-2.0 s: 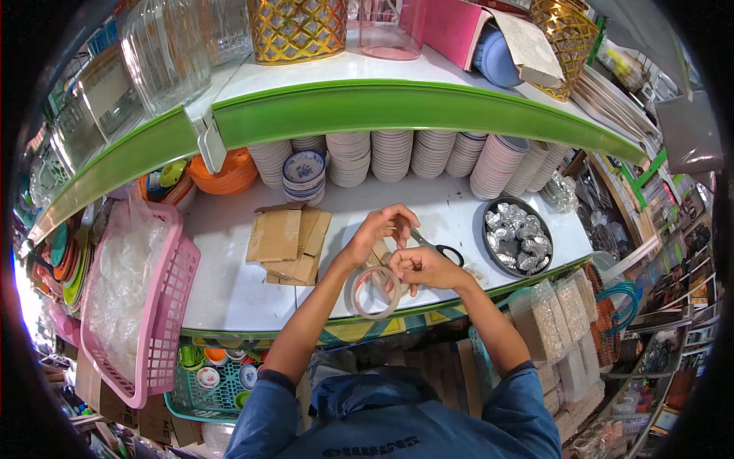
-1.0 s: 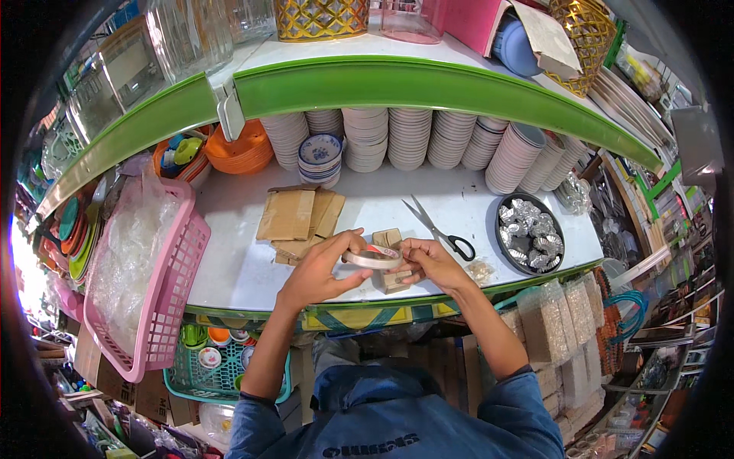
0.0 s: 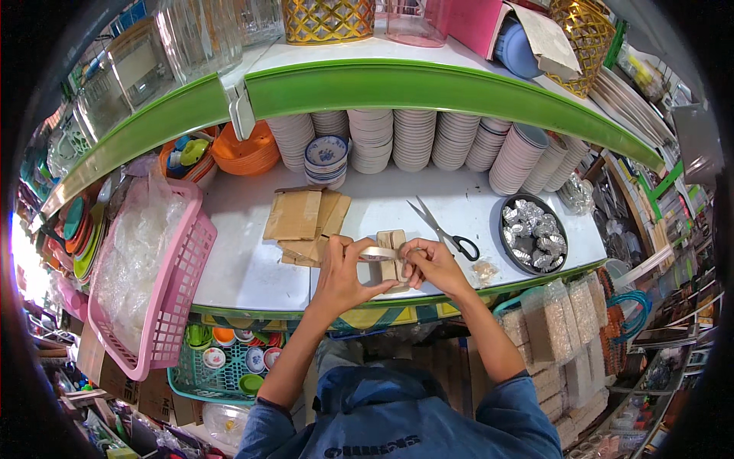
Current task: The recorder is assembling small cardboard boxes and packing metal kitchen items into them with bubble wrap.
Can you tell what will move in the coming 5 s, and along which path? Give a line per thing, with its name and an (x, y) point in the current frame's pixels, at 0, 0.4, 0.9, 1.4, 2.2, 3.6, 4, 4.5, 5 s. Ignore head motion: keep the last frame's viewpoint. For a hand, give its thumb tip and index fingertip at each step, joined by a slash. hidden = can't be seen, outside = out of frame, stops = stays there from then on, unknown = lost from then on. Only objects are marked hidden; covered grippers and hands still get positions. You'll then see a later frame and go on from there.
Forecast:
black-handled scissors: (443, 234) (443, 234) (443, 234) (443, 234) (443, 234) (446, 277) (433, 307) (413, 302) (404, 304)
left hand: (390, 283)/(367, 241) (389, 281)/(376, 240) (390, 280)/(373, 240) (391, 276)/(370, 240) (392, 275)/(377, 240) (398, 275)/(384, 235) (393, 275)/(388, 229) stops
right hand: (406, 253)/(400, 255) (403, 255)/(402, 257) (405, 259)/(405, 261) (405, 258)/(405, 259) (407, 261)/(411, 262) (455, 279)/(443, 301) (443, 307)/(436, 338) (416, 300)/(410, 329) (401, 300)/(399, 327)

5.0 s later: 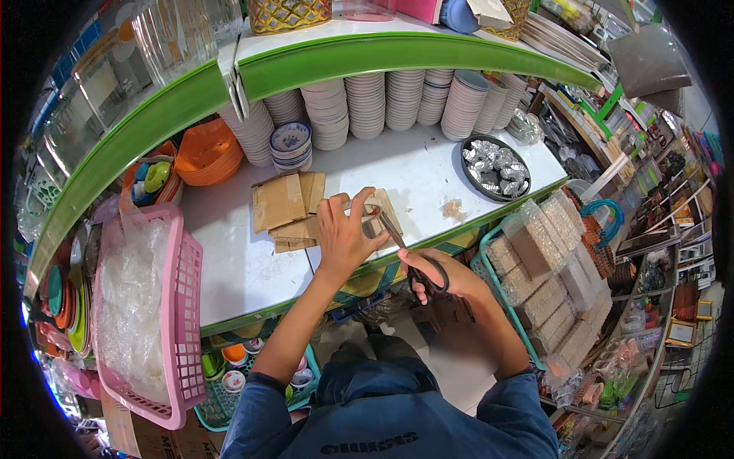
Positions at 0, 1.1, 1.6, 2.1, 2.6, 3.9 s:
roll of clear tape: (365, 213) hidden hidden hidden hidden (330, 201)
black-handled scissors: (406, 251) (438, 199) (402, 187) (393, 192) (388, 178) (388, 178)
left hand: (381, 232)/(371, 190) (386, 232)/(356, 196) (386, 234)/(364, 193) (387, 236)/(364, 196) (386, 236)/(365, 196) (389, 234)/(374, 206)
right hand: (402, 248)/(406, 277) (449, 185)/(450, 228) (400, 212)/(415, 196) (406, 207)/(400, 193) (396, 213)/(386, 209) (391, 214)/(388, 211)

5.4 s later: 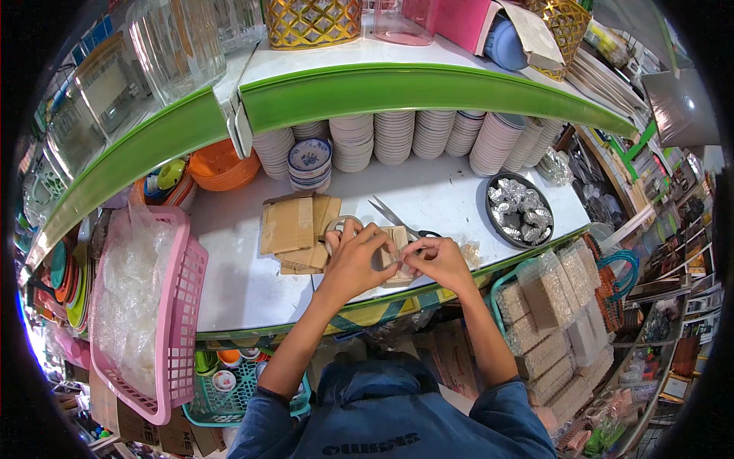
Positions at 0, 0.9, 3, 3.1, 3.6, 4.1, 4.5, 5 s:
left hand: (395, 267)/(389, 252) (391, 268)/(384, 260) (383, 262)/(382, 252) (371, 264)/(368, 256) (199, 350)/(187, 341) (135, 361)/(121, 349) (154, 353)/(143, 335) (130, 338)/(119, 327)
right hand: (405, 256)/(403, 256) (403, 256)/(402, 262) (408, 261)/(409, 253) (418, 243)/(414, 230) (213, 317)/(204, 308) (160, 302)/(142, 286) (161, 315)/(142, 300) (136, 319)/(129, 302)

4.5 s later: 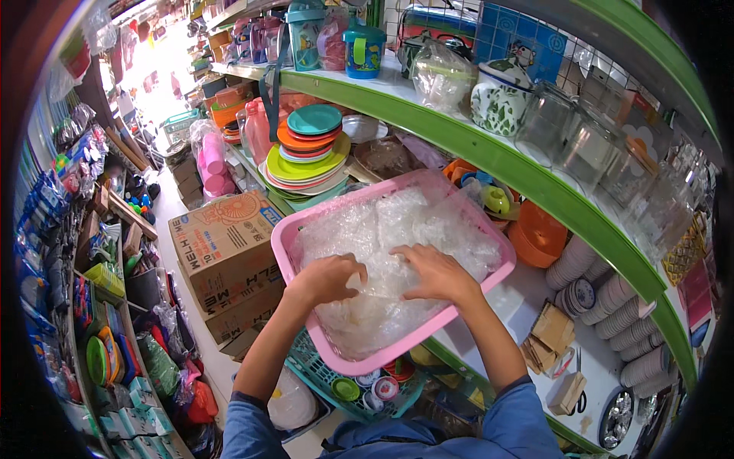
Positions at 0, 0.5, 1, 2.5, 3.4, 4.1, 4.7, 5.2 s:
sheet of bubble wrap: (396, 229) (392, 224) (381, 223) (424, 260) (444, 312) (526, 373) (554, 401) (548, 396)
left hand: (355, 294)/(361, 271) (366, 270)/(363, 249) (347, 229)/(341, 220) (396, 301)/(398, 283) (428, 295)/(399, 275) (531, 384)/(528, 345) (561, 368)/(561, 374) (573, 368)/(562, 347)
right hand: (404, 281)/(398, 253) (401, 270)/(405, 251) (399, 259)/(410, 251) (449, 242)/(424, 255) (467, 342)/(455, 325) (537, 380)/(532, 371) (593, 392)/(589, 378) (578, 394)/(574, 386)

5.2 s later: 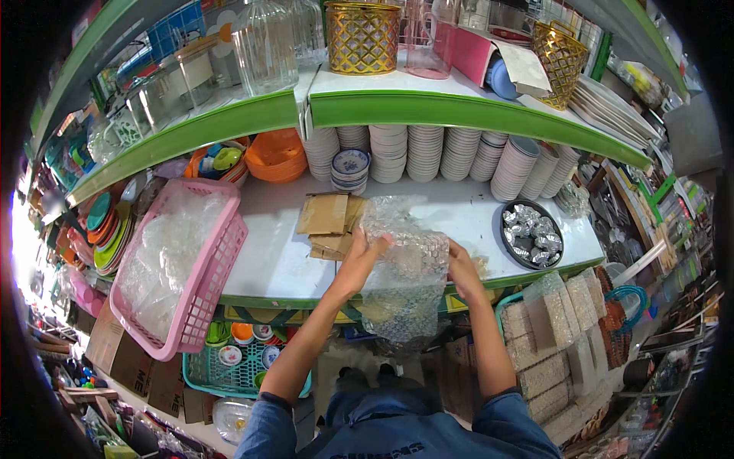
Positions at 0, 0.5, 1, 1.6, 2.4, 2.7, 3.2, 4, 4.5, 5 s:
small cardboard box: (409, 252) (409, 252) (409, 249) (479, 224) (412, 273) (417, 265) (420, 277) (420, 274) (411, 278) (408, 276)
sheet of bubble wrap: (404, 270) (400, 273) (403, 273) (404, 261) (413, 245) (413, 236) (412, 239) (414, 235) (400, 237) (399, 238)
left hand: (380, 232)/(367, 221) (401, 273)/(370, 235) (403, 279)/(370, 241) (397, 243)/(368, 210) (396, 229)/(381, 196) (383, 262)/(383, 251) (382, 286)/(381, 277) (402, 293)/(407, 261) (395, 285)/(393, 264) (388, 280)/(382, 268)
right hand: (438, 246)/(431, 242) (425, 263)/(428, 243) (412, 272)/(427, 239) (480, 232)/(486, 206) (418, 283)/(404, 257) (423, 275)/(411, 248) (425, 286)/(418, 266) (424, 278)/(415, 259) (421, 301)/(407, 260) (417, 292)/(401, 264)

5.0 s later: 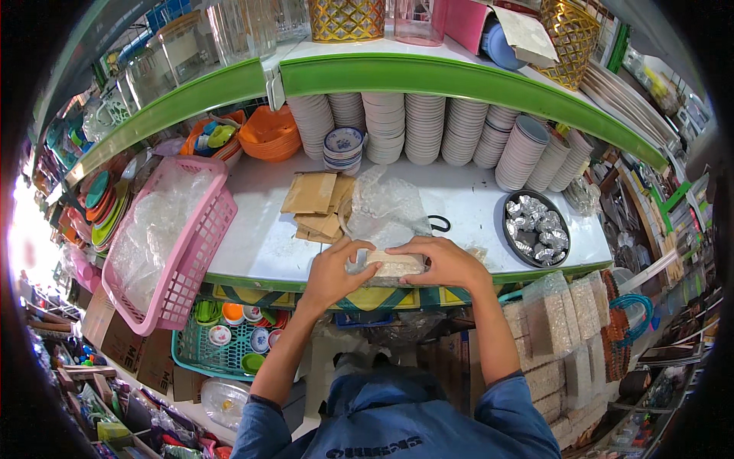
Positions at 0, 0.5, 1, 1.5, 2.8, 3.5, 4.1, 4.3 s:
small cardboard box: (395, 264) (397, 269) (399, 265) (399, 264) (403, 246) (393, 243) (398, 242) (400, 241)
sheet of bubble wrap: (391, 223) (394, 227) (396, 226) (397, 213) (398, 229) (398, 268) stops
left hand: (375, 267)/(370, 253) (381, 287)/(383, 256) (381, 280)/(380, 247) (381, 280)/(381, 247) (386, 250)/(374, 235) (358, 240)/(363, 227) (392, 262)/(388, 228) (392, 262)/(388, 230)
right hand: (405, 282)/(389, 250) (403, 275)/(392, 253) (414, 214)/(426, 209) (413, 202)/(406, 187) (421, 221)/(417, 215) (426, 284)/(416, 276) (424, 286)/(420, 280) (439, 284)/(438, 274)

